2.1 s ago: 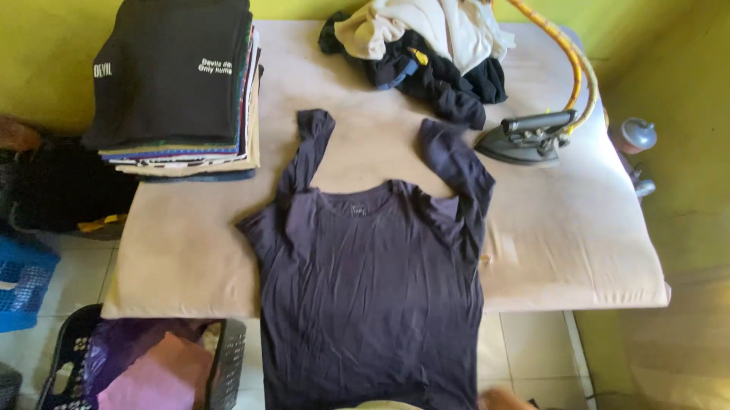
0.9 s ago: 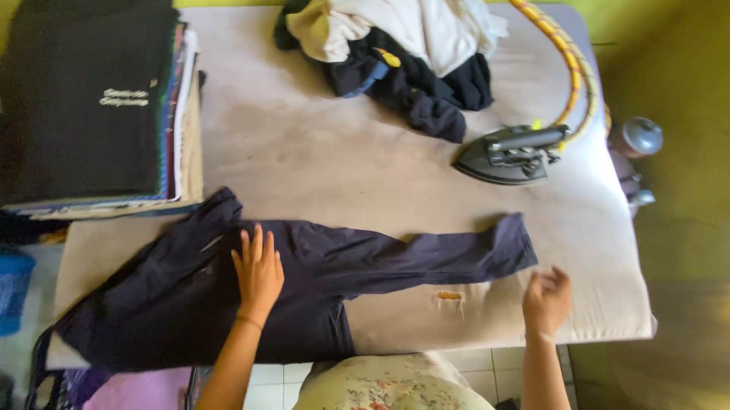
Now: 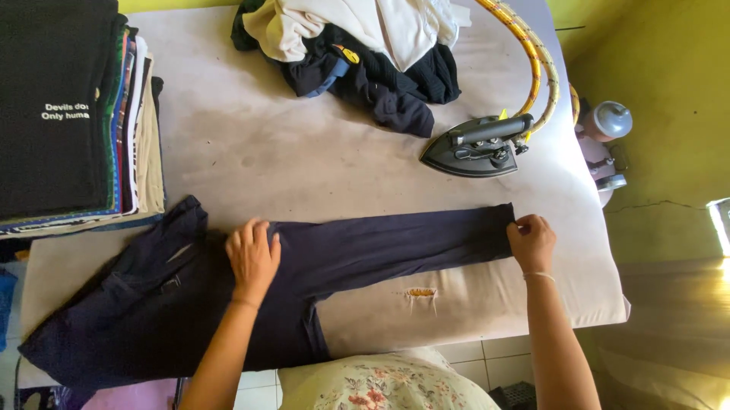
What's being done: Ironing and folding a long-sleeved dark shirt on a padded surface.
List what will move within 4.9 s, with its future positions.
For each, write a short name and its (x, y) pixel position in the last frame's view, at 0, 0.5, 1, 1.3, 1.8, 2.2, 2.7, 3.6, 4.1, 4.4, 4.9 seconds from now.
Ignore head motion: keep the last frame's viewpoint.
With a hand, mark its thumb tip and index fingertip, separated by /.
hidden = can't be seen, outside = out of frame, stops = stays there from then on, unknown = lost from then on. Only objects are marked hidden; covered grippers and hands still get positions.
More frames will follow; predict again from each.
dark navy long-sleeved shirt: (211, 313) (217, 302) (222, 296) (219, 298) (219, 298) (222, 302) (229, 311) (244, 307) (225, 305) (233, 301) (238, 303)
left hand: (280, 237)/(268, 226) (328, 295)/(318, 277) (320, 298)/(322, 274) (319, 303)/(333, 283) (338, 301)/(345, 287) (412, 284)/(418, 266) (458, 295)/(458, 254) (275, 233)/(253, 235) (332, 240)/(331, 219) (395, 214)/(399, 209) (401, 210)/(398, 211)
right hand: (516, 222)/(521, 222) (517, 215)/(521, 215) (514, 206)/(516, 216) (509, 186)/(514, 189) (510, 192)/(517, 196) (512, 200)/(516, 195) (504, 206)/(520, 192) (449, 231)/(493, 200) (460, 229)/(503, 209) (466, 220)/(499, 196) (462, 222)/(499, 192)

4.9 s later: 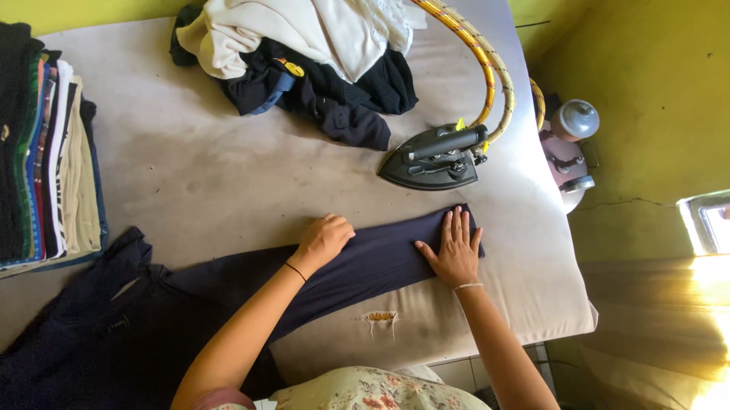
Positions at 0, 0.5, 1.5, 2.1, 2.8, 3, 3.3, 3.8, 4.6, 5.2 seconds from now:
dark navy long-sleeved shirt: (182, 342) (187, 340) (202, 338) (181, 335) (202, 315) (208, 326) (207, 314) (206, 334) (138, 367) (185, 341)
black steam iron with yellow hose: (433, 158) (433, 158) (433, 158) (433, 158) (433, 158) (451, 155) (447, 150) (356, 261) (313, 321) (266, 285)
left hand: (352, 235)/(349, 236) (378, 249)/(380, 236) (228, 258)/(199, 262) (358, 270)/(346, 233) (373, 293)/(360, 259) (381, 299)/(375, 277) (378, 284)/(379, 271) (195, 264)/(189, 268) (230, 339)/(219, 340) (189, 279)/(183, 280)
right hand: (417, 242)/(454, 211) (419, 241)/(440, 213) (403, 252)/(427, 219) (422, 257)/(438, 219) (444, 181)/(461, 132) (438, 156)/(447, 127) (433, 151)/(453, 135) (336, 262)/(350, 236) (278, 340)/(303, 310) (214, 296)/(245, 273)

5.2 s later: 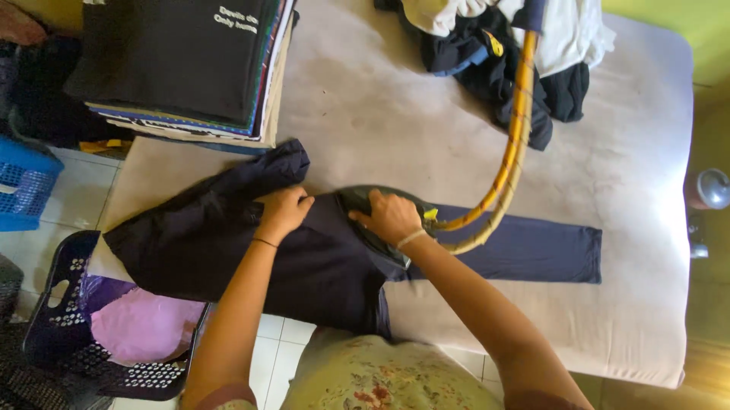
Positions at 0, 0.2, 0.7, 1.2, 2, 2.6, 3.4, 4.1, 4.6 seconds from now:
dark navy long-sleeved shirt: (294, 253) (298, 256) (302, 253) (310, 255) (376, 220) (579, 263) (580, 274) (537, 266) (553, 268)
black steam iron with yellow hose: (386, 225) (405, 206) (482, 220) (539, 246) (607, 165) stops
left hand: (315, 199)/(306, 198) (311, 200)/(302, 202) (308, 190)/(298, 193) (306, 186)/(296, 190) (460, 160)/(454, 161) (403, 188)/(408, 160) (271, 182)/(261, 182) (264, 205)/(254, 205) (264, 180)/(262, 187)
right hand: (353, 216)/(380, 206) (372, 199)/(396, 184) (461, 218)/(484, 205) (531, 265)/(549, 248) (524, 192)/(546, 145) (697, 270)/(711, 269) (507, 329)/(500, 326) (557, 205)/(569, 213) (615, 211)/(614, 217)

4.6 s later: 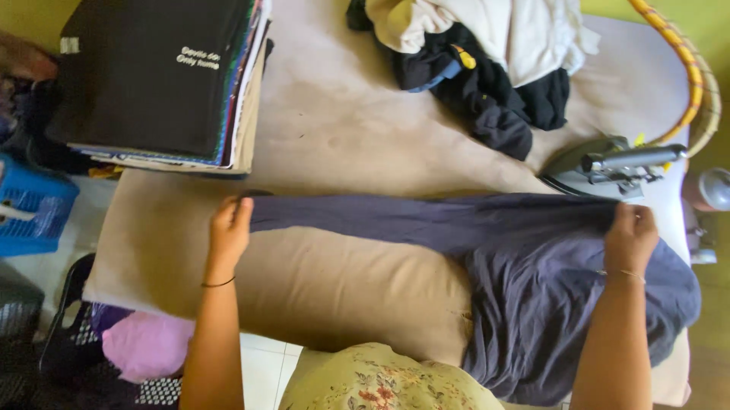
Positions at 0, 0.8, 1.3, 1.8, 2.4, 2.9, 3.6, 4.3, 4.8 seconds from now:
dark navy long-sleeved shirt: (547, 279) (567, 275) (564, 278) (558, 281) (553, 286) (555, 282) (541, 286) (535, 264) (529, 238)
left hand: (255, 205)/(254, 211) (270, 193)/(277, 190) (272, 179)/(275, 174) (271, 185)/(271, 181) (265, 193)/(255, 188) (261, 204)/(250, 198) (279, 219)/(265, 204) (319, 226)/(295, 205) (352, 232)/(324, 211)
right hand: (619, 213)/(619, 219) (470, 236)/(483, 240) (469, 266)/(465, 251) (448, 242)/(449, 234) (415, 258)/(429, 208) (407, 242)/(418, 203) (353, 249)/(344, 215) (334, 201)/(338, 193) (329, 190)/(337, 192)

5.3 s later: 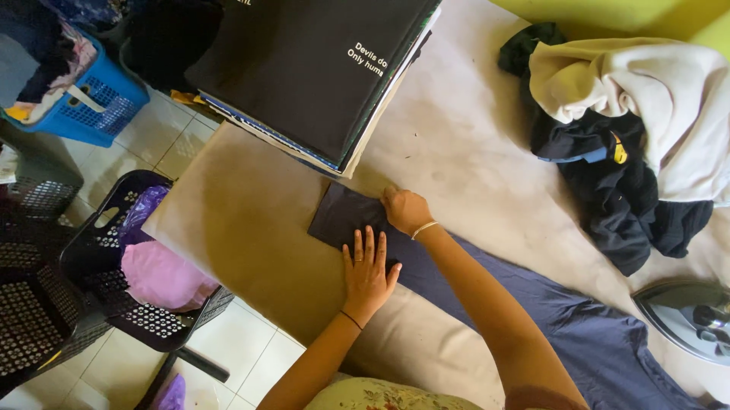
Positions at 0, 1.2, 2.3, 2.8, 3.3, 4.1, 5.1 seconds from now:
dark navy long-sleeved shirt: (587, 353) outside (597, 390) (605, 398) (637, 409) (605, 377) (582, 387)
black steam iron with yellow hose: (691, 319) (691, 319) (691, 319) (691, 319) (691, 319) (695, 308) (446, 312)
left hand: (399, 265)/(381, 232) (419, 285)/(425, 256) (417, 283)/(414, 251) (382, 225)/(371, 193) (442, 258)/(445, 230) (463, 322)/(470, 292) (313, 223)/(302, 214)
right hand: (383, 203)/(389, 202) (432, 287)/(434, 258) (428, 222)/(429, 216) (460, 283)/(462, 261) (542, 278)/(560, 267) (672, 305)/(708, 298) (423, 296)/(452, 281)

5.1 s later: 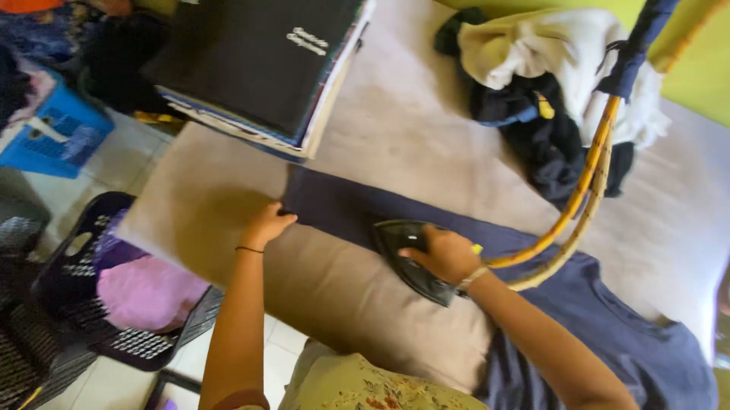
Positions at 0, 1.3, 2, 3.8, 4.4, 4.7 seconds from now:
dark navy long-sleeved shirt: (565, 325) (533, 366) (590, 347) (471, 284) (456, 294) (494, 346)
black steam iron with yellow hose: (424, 260) (477, 254) (638, 221) stops
left hand: (295, 213)/(283, 208) (269, 214)/(264, 214) (518, 299)/(516, 293) (309, 90)/(287, 86) (362, 227)/(373, 229) (396, 138)/(403, 151)
right hand: (403, 253)/(429, 238) (461, 235)/(491, 239) (562, 278)/(557, 267) (575, 342)/(594, 340) (592, 384)/(570, 380) outside

